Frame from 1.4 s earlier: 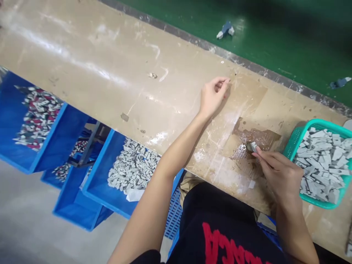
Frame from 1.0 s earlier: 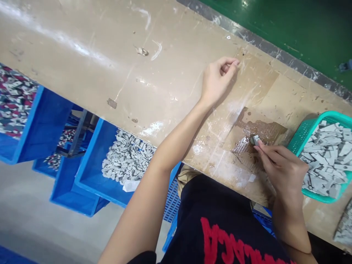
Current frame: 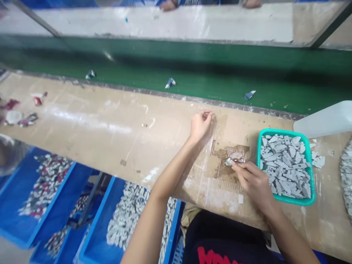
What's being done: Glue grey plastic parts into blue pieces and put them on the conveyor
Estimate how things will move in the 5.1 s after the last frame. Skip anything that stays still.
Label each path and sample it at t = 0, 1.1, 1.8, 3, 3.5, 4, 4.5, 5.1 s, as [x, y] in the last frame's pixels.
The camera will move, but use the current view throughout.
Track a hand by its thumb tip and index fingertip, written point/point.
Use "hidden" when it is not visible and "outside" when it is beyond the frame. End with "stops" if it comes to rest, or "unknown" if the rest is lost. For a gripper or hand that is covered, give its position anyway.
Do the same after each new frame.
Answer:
blue plastic piece with pale tips: [250, 95] [216, 144] [234, 166] [229, 162] [213, 152] [210, 93] [198, 87] [198, 87]
small grey plastic part: [230, 162] [236, 160] [236, 166] [230, 161] [220, 149] hidden hidden hidden
small grey plastic part: hidden hidden hidden hidden hidden hidden [270, 154] [242, 174]
left hand: [211, 114]/[212, 115] [222, 147]/[217, 131] [234, 173]/[226, 157] [235, 168]/[234, 151] [223, 151]/[219, 148] [221, 88]/[219, 86] [239, 117]/[238, 112] [243, 175]/[244, 166]
right hand: [240, 169]/[230, 162] [243, 167]/[236, 160] [245, 172]/[240, 167] [240, 169]/[229, 161] [274, 164]/[284, 151] [289, 154]/[286, 144] [272, 154]/[265, 152] [249, 174]/[239, 168]

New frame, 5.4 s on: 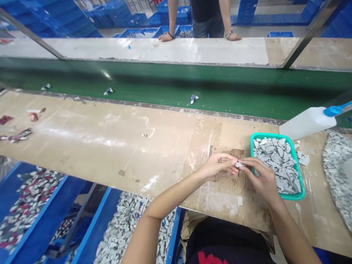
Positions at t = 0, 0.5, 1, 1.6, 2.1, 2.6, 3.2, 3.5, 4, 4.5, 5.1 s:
small grey plastic part: [239, 165] [234, 162] [230, 164] [226, 164] [225, 164] [224, 165] [227, 164] [225, 165] [223, 165] [223, 164] [227, 164]
left hand: [238, 163]/[238, 163] [236, 166]/[235, 163] [201, 126]/[203, 127] [200, 125]/[203, 130] [201, 127]/[204, 132] [202, 127]/[203, 131] [202, 128]/[204, 132] [202, 128]/[205, 132] [202, 128]/[205, 133] [203, 128]/[205, 133] [202, 119]/[205, 122]
right hand: [242, 168]/[238, 163] [236, 168]/[235, 161] [233, 169]/[230, 164] [231, 169]/[227, 165] [231, 170]/[224, 164] [231, 170]/[222, 167] [232, 168]/[224, 165] [231, 170]/[224, 166] [229, 173]/[221, 166] [229, 173]/[221, 165] [236, 171]/[225, 164]

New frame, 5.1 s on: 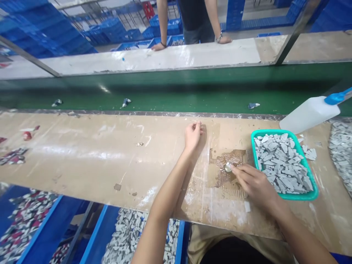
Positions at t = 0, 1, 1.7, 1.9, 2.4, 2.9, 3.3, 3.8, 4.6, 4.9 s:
blue plastic piece with pale tips: [253, 106] [224, 115] [228, 167] [228, 169] [225, 166] [227, 167] [229, 173] [213, 136] [155, 108] [155, 108]
small grey plastic part: [229, 166] [230, 165] [234, 167] [233, 168] [230, 168] [233, 168] [231, 169] [215, 132] hidden hidden
left hand: [199, 121]/[202, 124] [221, 117]/[216, 118] [233, 177]/[233, 161] [234, 178]/[228, 160] [232, 178]/[222, 162] [233, 173]/[233, 160] [232, 171]/[232, 163] [214, 134]/[212, 130] [257, 144]/[256, 144] [263, 141]/[259, 144]
right hand: [239, 174]/[228, 166] [238, 172]/[228, 169] [246, 174]/[237, 167] [244, 175]/[236, 168] [245, 177]/[232, 169] [240, 171]/[228, 164] [239, 172]/[228, 165] [285, 155]/[282, 143] [283, 154]/[275, 144] [281, 154]/[274, 145]

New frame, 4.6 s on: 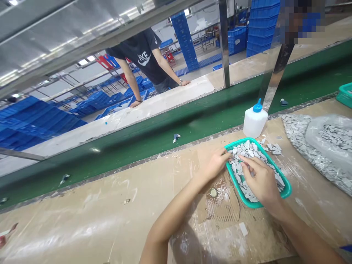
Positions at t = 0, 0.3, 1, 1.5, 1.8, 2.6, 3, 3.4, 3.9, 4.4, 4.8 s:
blue plastic piece with pale tips: [284, 102] [284, 102] [284, 102] [284, 102] [284, 102] [284, 102] [284, 102] [284, 102] [284, 102] [236, 121] [201, 135]
small grey plastic part: hidden hidden [215, 194] [211, 193] [211, 189] [209, 194] [207, 192] [208, 192] [208, 190] [210, 187] [211, 188]
left hand: [229, 159]/[230, 159] [234, 154]/[232, 157] [218, 186]/[217, 188] [209, 196]/[214, 196] [193, 177]/[196, 175] [186, 170]/[191, 172] [186, 170]/[190, 173] [186, 171]/[190, 174] [187, 165]/[191, 167] [219, 129]/[228, 124] [202, 135]/[201, 135]
right hand: [244, 163]/[238, 156] [244, 164]/[238, 156] [219, 193]/[208, 186] [214, 191]/[209, 189] [215, 191]/[211, 187] [215, 199]/[209, 197] [219, 195]/[204, 195] [219, 195]/[206, 195] [217, 192]/[207, 191] [216, 191]/[209, 192] [217, 191]/[210, 195]

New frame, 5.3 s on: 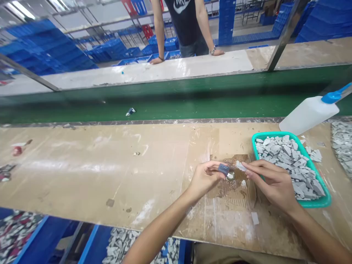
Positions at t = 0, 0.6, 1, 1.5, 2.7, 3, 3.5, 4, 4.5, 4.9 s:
blue plastic piece with pale tips: [224, 169] [230, 178] [229, 177] [225, 172] [204, 109] [194, 108] stops
small grey plastic part: [240, 166] [230, 175] [228, 174] [227, 170] hidden hidden hidden hidden hidden hidden
small grey plastic part: hidden hidden hidden hidden hidden hidden [263, 157] [237, 173] [234, 173] [232, 172]
left hand: [230, 176]/[228, 167] [238, 186]/[234, 177] [235, 182]/[233, 176] [229, 177]/[229, 166] [213, 111]/[209, 106] [218, 134]/[219, 129] [209, 142]/[212, 140] [205, 141]/[208, 139] [207, 140]/[208, 139] [208, 141]/[207, 139]
right hand: [249, 171]/[241, 164] [246, 180]/[233, 174] [242, 182]/[227, 177] [243, 178]/[233, 165] unknown

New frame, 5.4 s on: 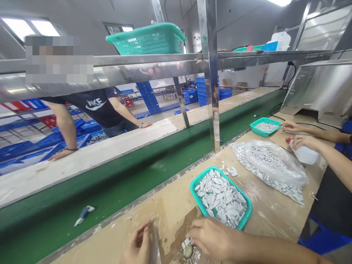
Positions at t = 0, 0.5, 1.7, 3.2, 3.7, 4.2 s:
blue plastic piece with pale tips: [201, 150] [201, 150] [201, 150] [201, 150] [201, 150] [174, 168]
small grey plastic part: [187, 241] [188, 243] [188, 241] [180, 260] [181, 251] [183, 249]
left hand: [149, 229]/[149, 226] [148, 228]/[151, 225] [148, 230]/[152, 226] [149, 231]/[154, 224] [164, 186]/[173, 171] [175, 175]/[173, 170]
right hand: [192, 245]/[190, 246] [194, 240]/[186, 245] [193, 240]/[183, 239] [191, 259]/[181, 262] [193, 249]/[182, 257] [191, 251]/[183, 257]

